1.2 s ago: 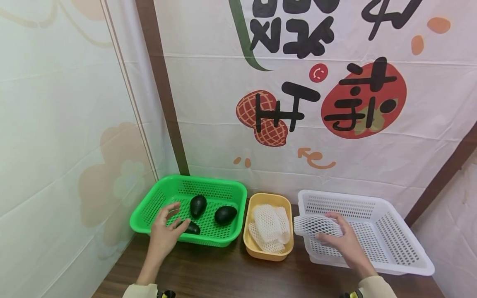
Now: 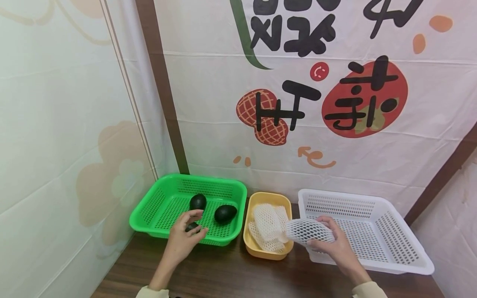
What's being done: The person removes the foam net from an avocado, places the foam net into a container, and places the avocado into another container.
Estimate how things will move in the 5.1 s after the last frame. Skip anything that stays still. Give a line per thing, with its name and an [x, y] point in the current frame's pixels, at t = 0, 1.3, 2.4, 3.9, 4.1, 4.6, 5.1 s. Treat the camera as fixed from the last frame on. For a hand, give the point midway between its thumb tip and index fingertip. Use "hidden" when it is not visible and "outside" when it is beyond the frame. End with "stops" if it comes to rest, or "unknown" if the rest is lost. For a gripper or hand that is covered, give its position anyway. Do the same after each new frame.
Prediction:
dark avocado: [312, 233] [300, 242] [289, 252] [278, 262] [278, 263] [273, 263] [269, 264]
white foam net sleeve: [309, 232] [298, 242] [288, 251] [277, 262] [276, 263] [272, 263] [269, 265]
left hand: [197, 220] [219, 233] [233, 247] [246, 260] [246, 261] [250, 262] [256, 263]
right hand: [302, 230] [291, 241] [282, 251] [271, 262] [270, 263] [267, 262] [263, 261]

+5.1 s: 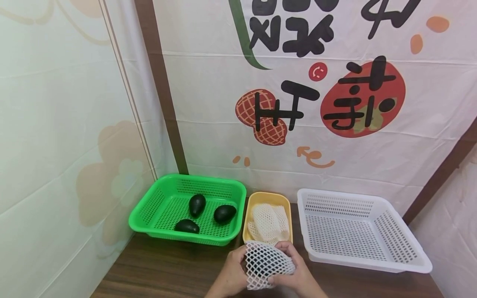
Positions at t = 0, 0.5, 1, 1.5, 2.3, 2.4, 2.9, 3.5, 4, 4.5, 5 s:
dark avocado: [268, 263] [263, 262] [253, 259] [252, 259] [232, 246] [229, 245] [219, 236] [209, 223] [215, 219] [216, 220] [217, 222]
white foam net sleeve: [268, 264] [269, 263] [268, 261] [267, 263] [272, 249] [272, 246] [277, 235] [285, 221] [286, 213] [281, 214] [277, 211]
left hand: [256, 263] [251, 262] [242, 259] [241, 259] [224, 245] [222, 244] [211, 235] [201, 223] [206, 218] [208, 220] [209, 223]
right hand: [262, 261] [265, 262] [272, 259] [276, 261] [283, 246] [282, 245] [284, 238] [291, 227] [287, 221] [279, 218] [270, 216]

